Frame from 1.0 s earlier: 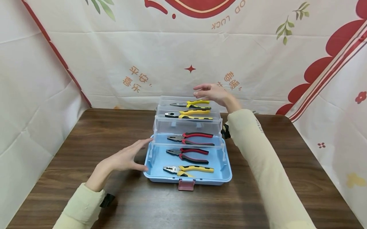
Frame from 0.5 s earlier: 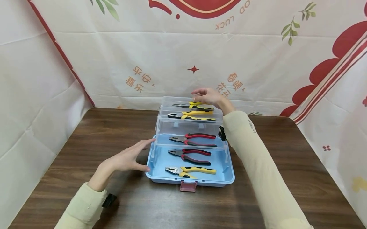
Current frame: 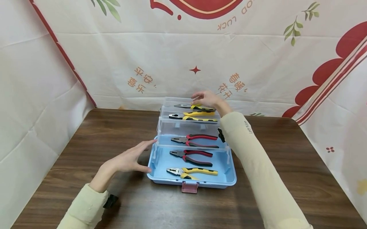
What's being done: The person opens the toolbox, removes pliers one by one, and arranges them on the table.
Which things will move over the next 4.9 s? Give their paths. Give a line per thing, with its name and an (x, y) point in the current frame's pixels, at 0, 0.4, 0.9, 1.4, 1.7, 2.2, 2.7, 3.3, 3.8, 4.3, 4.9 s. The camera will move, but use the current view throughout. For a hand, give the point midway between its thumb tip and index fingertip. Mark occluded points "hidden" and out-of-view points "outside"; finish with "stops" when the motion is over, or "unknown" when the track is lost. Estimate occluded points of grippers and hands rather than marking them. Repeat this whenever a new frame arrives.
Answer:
yellow and black needle-nose pliers: (194, 107) (194, 106) (194, 107) (194, 106) (194, 106) (194, 105) (197, 101) (207, 88) (218, 86) (227, 89) (244, 99)
right hand: (197, 100) (197, 102) (197, 104) (197, 105) (197, 104) (198, 105) (200, 99) (211, 86) (223, 81) (232, 84) (250, 95)

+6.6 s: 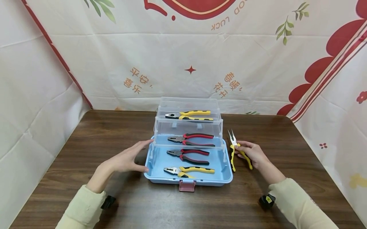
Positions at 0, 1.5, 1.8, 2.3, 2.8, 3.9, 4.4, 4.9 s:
yellow and black needle-nose pliers: (236, 148) (236, 153) (235, 153) (235, 156) stops
right hand: (242, 145) (242, 150) (242, 149) (246, 136) (243, 123) (206, 105) (191, 106) (185, 107)

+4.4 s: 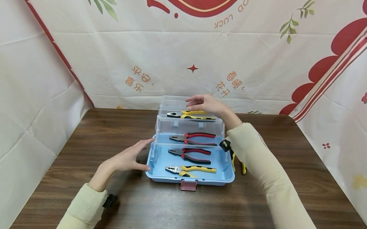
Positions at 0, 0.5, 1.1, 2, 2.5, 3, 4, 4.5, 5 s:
yellow and black combination pliers: (189, 114) (189, 114) (189, 114) (188, 116) (189, 115) (190, 114) (193, 112) (198, 104) (205, 95)
right hand: (193, 105) (187, 106) (184, 110) (186, 114) (185, 114) (185, 114) (188, 109) (195, 97) (205, 86)

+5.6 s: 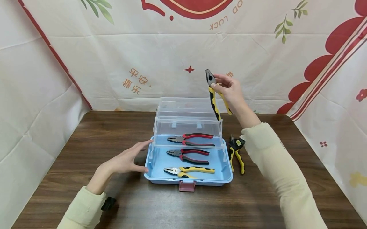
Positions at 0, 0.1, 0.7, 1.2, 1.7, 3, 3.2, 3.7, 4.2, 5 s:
yellow and black combination pliers: (216, 93) (220, 93) (239, 103) (248, 115) (252, 130) (250, 151) (248, 152) stops
right hand: (217, 80) (222, 80) (241, 87) (251, 101) (256, 116) (252, 139) (251, 140) (251, 142) (251, 142) (258, 125)

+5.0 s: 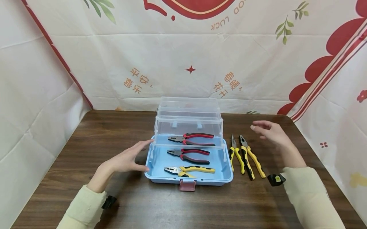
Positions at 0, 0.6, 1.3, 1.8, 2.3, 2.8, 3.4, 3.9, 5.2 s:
right hand: (258, 125) (239, 115) (210, 119) (195, 124) (187, 128) (187, 131) (187, 133) (188, 136) (188, 141)

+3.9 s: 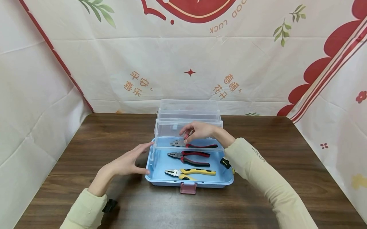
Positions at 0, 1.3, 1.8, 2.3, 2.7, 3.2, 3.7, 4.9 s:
red and black combination pliers: (190, 142) (191, 142) (192, 141) (193, 135) (197, 126) (211, 123) (227, 123) (259, 138)
right hand: (188, 139) (188, 143) (188, 143) (189, 135) (194, 125) (208, 120) (225, 119) (257, 132)

